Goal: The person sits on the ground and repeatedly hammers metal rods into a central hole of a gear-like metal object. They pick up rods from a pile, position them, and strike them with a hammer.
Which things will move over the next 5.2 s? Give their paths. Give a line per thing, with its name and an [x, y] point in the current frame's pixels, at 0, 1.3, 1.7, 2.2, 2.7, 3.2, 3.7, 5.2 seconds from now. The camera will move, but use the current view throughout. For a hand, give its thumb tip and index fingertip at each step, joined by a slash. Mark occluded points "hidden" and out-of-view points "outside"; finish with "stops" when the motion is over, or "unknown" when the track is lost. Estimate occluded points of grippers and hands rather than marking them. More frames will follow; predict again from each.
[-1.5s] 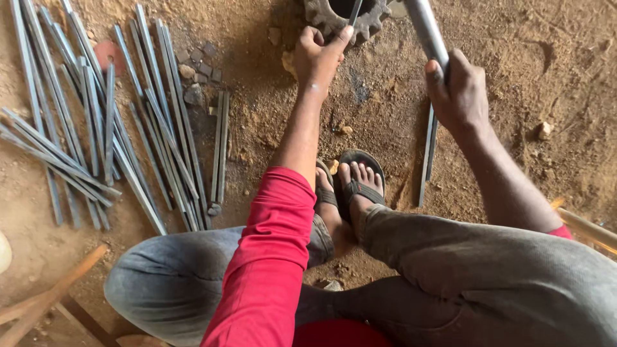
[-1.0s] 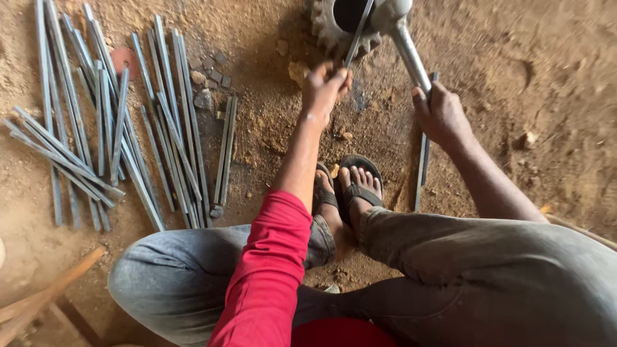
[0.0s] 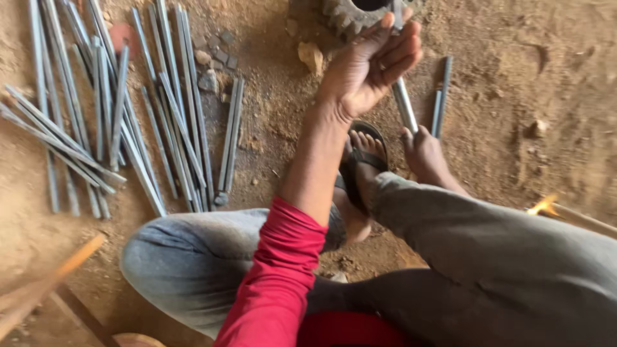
metal hammer: [405, 104] [531, 53] [551, 39] [435, 30] [431, 33] [446, 27] [465, 20] [475, 48]
square steel rod: [397, 14] [388, 18] [394, 18] [392, 20] [385, 33] [387, 37] [383, 37] [414, 85]
left hand: [384, 26]/[403, 21] [378, 32]/[376, 54] [379, 38]/[377, 60] [374, 41]/[367, 66] [367, 59]/[361, 81] [360, 76]/[353, 96] [347, 95]/[341, 113] [413, 151]/[402, 164]
right hand: [405, 128]/[414, 133] [475, 92]/[477, 94] [514, 80]/[510, 87] [452, 83]/[460, 91] [455, 87]/[465, 91] [461, 83]/[466, 92] [471, 79]/[470, 92] [481, 83]/[478, 92]

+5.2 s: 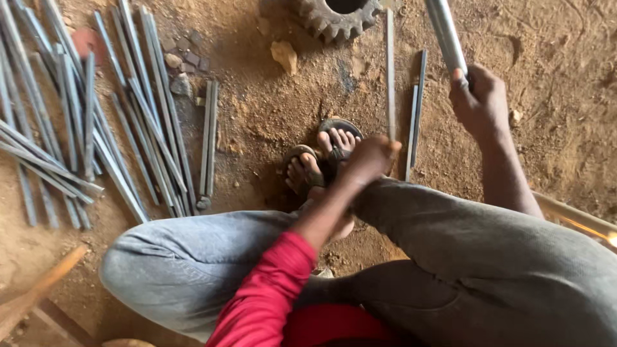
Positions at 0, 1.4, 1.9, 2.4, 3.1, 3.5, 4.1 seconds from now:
metal hammer: [447, 40] [406, 39] [409, 43] [486, 54] [413, 34] [424, 36] [445, 38]
square steel rod: [390, 79] hidden hidden [421, 111] stops
square steel rod: [205, 138] [282, 37] [344, 66] [335, 79] [334, 73] [330, 74] [328, 71]
left hand: [393, 145]/[383, 158] [289, 41]/[296, 36] [344, 79]/[346, 66] [328, 103]/[323, 98] [321, 94]/[325, 110] [315, 94]/[320, 111] [315, 89]/[319, 107]
right hand: [454, 76]/[452, 84] [411, 92]/[422, 97] [413, 94]/[419, 98] [451, 112]/[446, 112] [424, 84]/[429, 89] [426, 84]/[431, 91] [455, 62]/[448, 86]

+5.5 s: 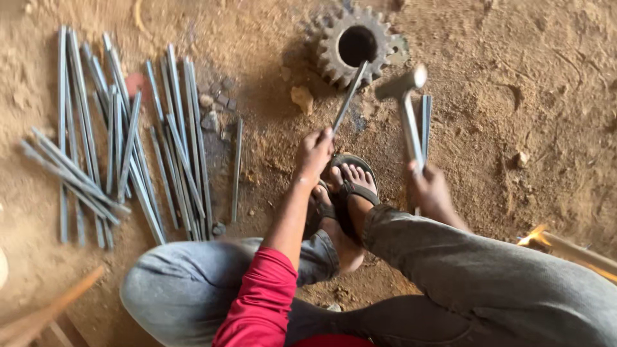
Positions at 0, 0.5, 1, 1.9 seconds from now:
metal hammer: [411, 130] [407, 148] [407, 147] [404, 156]
square steel rod: [343, 108] [378, 86] [390, 82] hidden
left hand: [333, 128]/[339, 138] [372, 103]/[383, 106] [377, 85]/[389, 83] [375, 85]/[386, 90]
right hand: [412, 165]/[409, 173] [408, 181]/[411, 186] [408, 188]/[409, 189] [406, 195]/[413, 189]

